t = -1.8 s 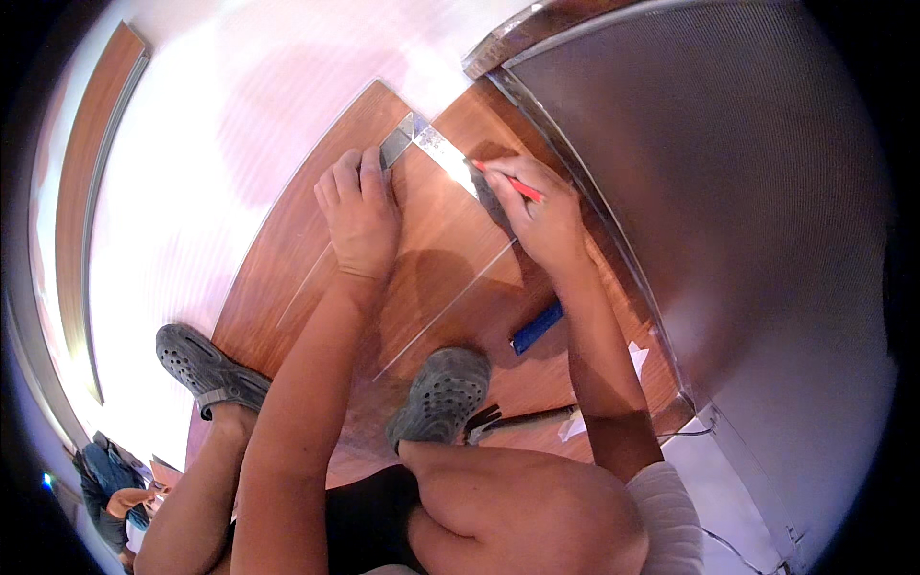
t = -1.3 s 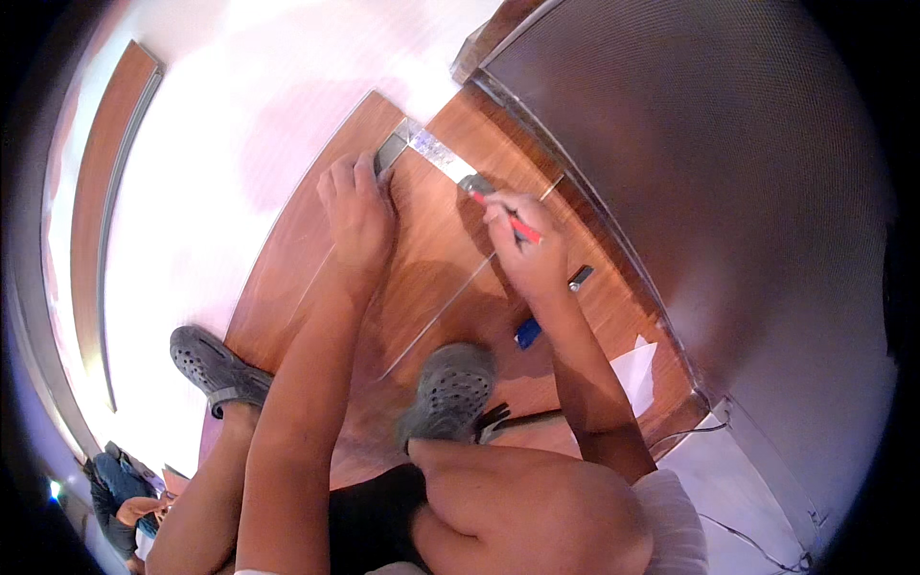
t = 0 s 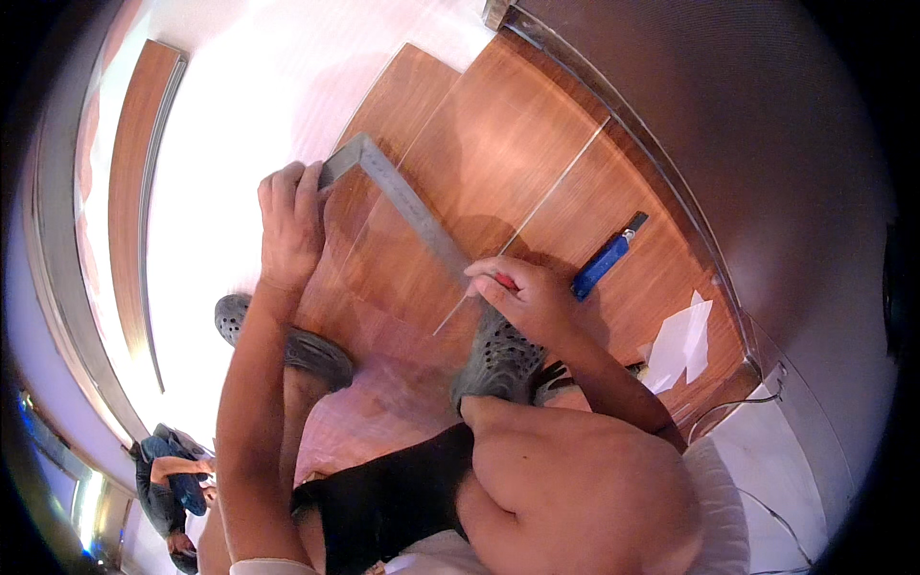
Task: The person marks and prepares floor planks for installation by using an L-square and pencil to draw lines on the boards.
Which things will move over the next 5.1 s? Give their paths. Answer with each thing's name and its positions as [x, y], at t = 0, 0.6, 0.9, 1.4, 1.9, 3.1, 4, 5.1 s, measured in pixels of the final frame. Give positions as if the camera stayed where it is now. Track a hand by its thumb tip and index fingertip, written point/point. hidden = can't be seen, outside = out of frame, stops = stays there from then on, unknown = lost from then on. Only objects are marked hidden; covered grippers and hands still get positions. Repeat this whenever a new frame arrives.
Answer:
metal L-square: [407, 204] [451, 260] [482, 241] [491, 223] [491, 221] [490, 217] [497, 214] [495, 201]
red pencil: [503, 280] [550, 233] [575, 175] [581, 151] [580, 145] [552, 170] [542, 161] [524, 217]
left hand: [319, 194]/[314, 164] [410, 334]/[389, 337] [478, 326]/[453, 327] [507, 283]/[492, 244] [509, 284]/[494, 242] [505, 284]/[492, 238] [511, 279]/[493, 234] [478, 267]/[490, 241]
right hand: [480, 285]/[477, 269] [525, 218]/[530, 202] [543, 173]/[550, 162] [542, 155]/[554, 141] [542, 152]/[555, 140] [525, 149]/[528, 154] [524, 158]/[531, 155] [499, 210]/[499, 216]

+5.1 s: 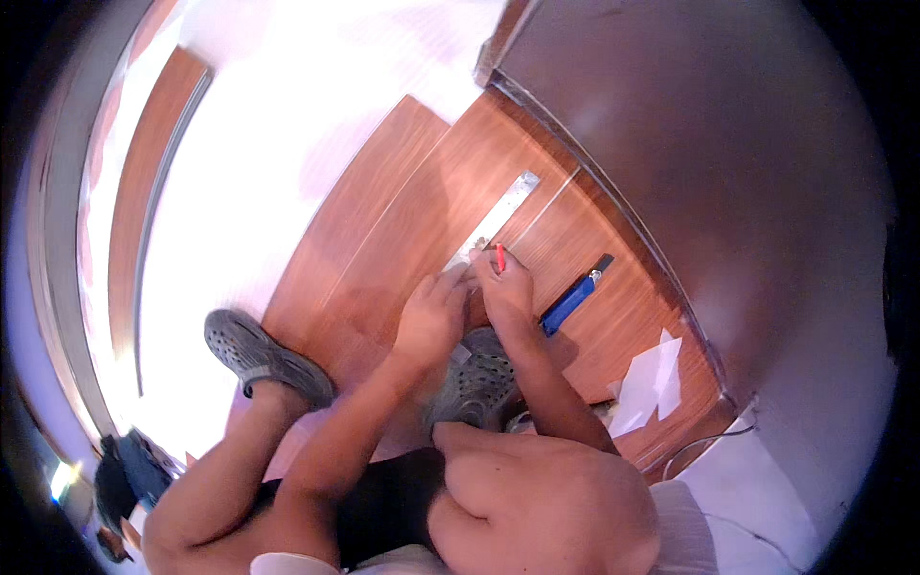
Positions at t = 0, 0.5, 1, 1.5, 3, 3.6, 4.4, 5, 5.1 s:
metal L-square: [474, 243] [479, 279] [468, 295] [509, 280] [521, 242] [490, 204] [394, 210] [419, 169] [419, 170]
red pencil: [500, 259] [507, 275] [509, 285] [524, 266] [534, 248] [511, 213] [473, 158] [471, 195] [470, 194]
wood-grain floor plank: [434, 227] [434, 227] [440, 229] [288, 227] [387, 204] [388, 215] [379, 226] [355, 234] [356, 234]
left hand: [456, 303]/[468, 279] [401, 225]/[384, 198] [386, 237]/[380, 229] [261, 260]/[251, 245] [405, 257]/[407, 251] [465, 271]/[462, 260] [390, 251]/[368, 222] [410, 204]/[398, 174] [410, 206]/[398, 175]
right hand: [478, 251]/[478, 258] [496, 276]/[496, 282] [489, 289]/[484, 290] [509, 285]/[509, 282] [520, 258]/[528, 247] [489, 214]/[502, 209] [473, 163]/[484, 138] [471, 187]/[467, 157] [470, 186]/[466, 155]

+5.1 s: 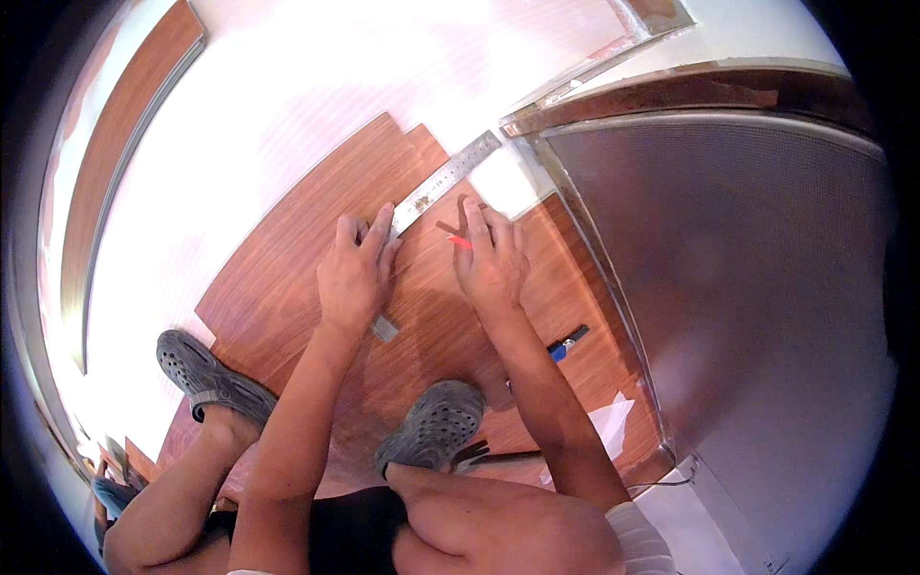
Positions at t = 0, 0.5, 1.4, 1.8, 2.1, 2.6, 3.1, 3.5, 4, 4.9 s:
metal L-square: [413, 207] [415, 207] [414, 207] [413, 207] [415, 207] [414, 207] [306, 325] [226, 376] [240, 356] [224, 349]
red pencil: [461, 243] [463, 241] [465, 241] [463, 241] [466, 242] [472, 235] [507, 221] [508, 211] [503, 211] [515, 204]
left hand: [395, 244]/[389, 209] [397, 242]/[392, 204] [395, 242]/[389, 205] [395, 241]/[389, 205] [396, 242]/[391, 204] [389, 245]/[390, 207] [281, 352]/[288, 314] [225, 399]/[214, 370] [238, 369]/[230, 346] [223, 364]/[216, 339]
right hand: [462, 233]/[467, 201] [464, 234]/[469, 201] [464, 236]/[471, 202] [464, 235]/[471, 202] [466, 233]/[470, 204] [475, 234]/[478, 201] [505, 221]/[501, 195] [508, 210]/[504, 187] [508, 219]/[508, 188] [513, 207]/[512, 181]

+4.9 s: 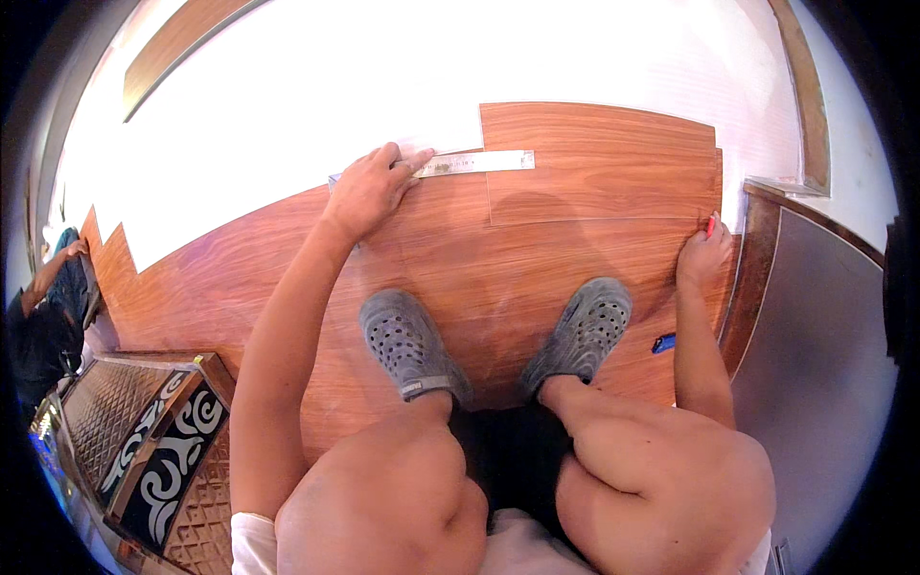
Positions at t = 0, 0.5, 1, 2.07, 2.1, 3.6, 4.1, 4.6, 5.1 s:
red pencil: [710, 226] [713, 228] [610, 206] [558, 197] [556, 197] [556, 200] [547, 199] [570, 200] [556, 189]
left hand: [409, 181]/[428, 151] [405, 181]/[426, 151] [405, 184]/[425, 154] [402, 185]/[422, 153] [402, 186]/[421, 154] [405, 183]/[425, 151] [389, 185]/[407, 152] [398, 189]/[410, 155] [396, 198]/[404, 164]
right hand: [708, 226]/[717, 212] [709, 228]/[718, 214] [601, 184]/[580, 183] [541, 172]/[548, 166] [538, 173]/[546, 167] [547, 180]/[554, 178] [542, 174]/[548, 170] [553, 181]/[557, 174] [544, 169]/[550, 162]

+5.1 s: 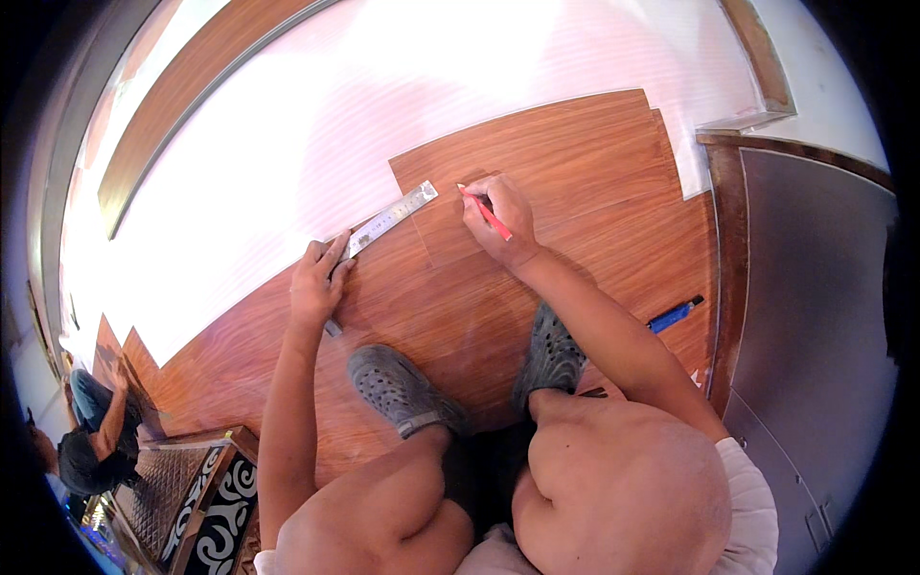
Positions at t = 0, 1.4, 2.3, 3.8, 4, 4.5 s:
metal L-square: [362, 237] [487, 276] [499, 284] [712, 209] stops
red pencil: [487, 214] [523, 281] [522, 262] [714, 215] stops
left hand: [351, 262]/[348, 230] [488, 332]/[485, 287] [468, 300]/[490, 261] [444, 305]/[466, 274] stops
right hand: [471, 198]/[474, 190] [500, 290]/[514, 281] [497, 272]/[512, 273] [711, 217]/[715, 212] stops

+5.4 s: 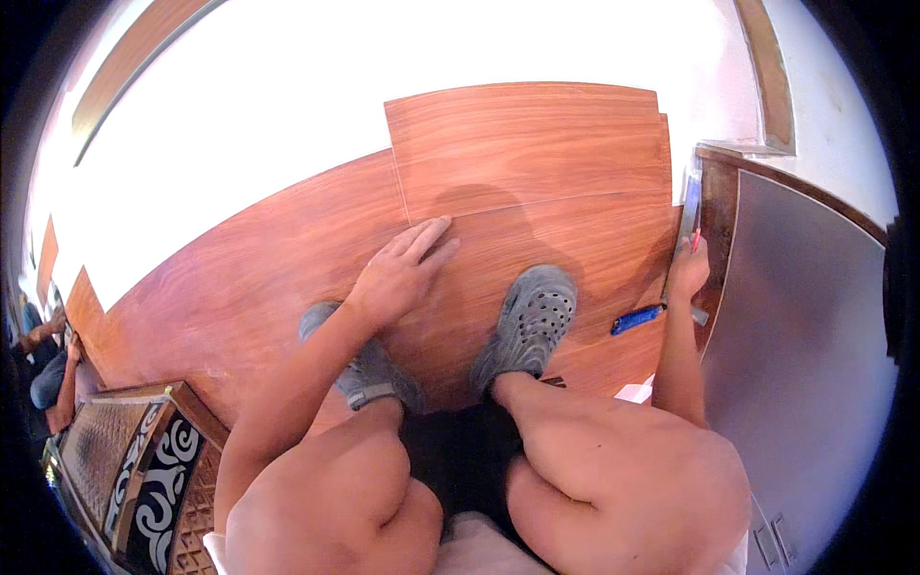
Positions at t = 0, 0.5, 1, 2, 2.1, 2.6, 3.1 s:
metal L-square: [687, 237] [549, 233] [477, 261] [475, 255] [473, 255] [503, 247] [608, 287]
red pencil: [696, 241] [586, 227] [504, 243] [495, 234] [494, 234] [532, 235] [653, 258]
left hand: [427, 272]/[455, 241] [416, 268]/[437, 234] [427, 249]/[472, 216] [421, 227]/[456, 187] [421, 228]/[455, 187] [420, 228]/[441, 192] [406, 199]/[390, 183]
right hand: [685, 237]/[693, 234] [550, 230]/[551, 231] [479, 251]/[489, 251] [475, 240]/[491, 244] [475, 241]/[490, 244] [509, 236]/[517, 234] [642, 252]/[654, 247]

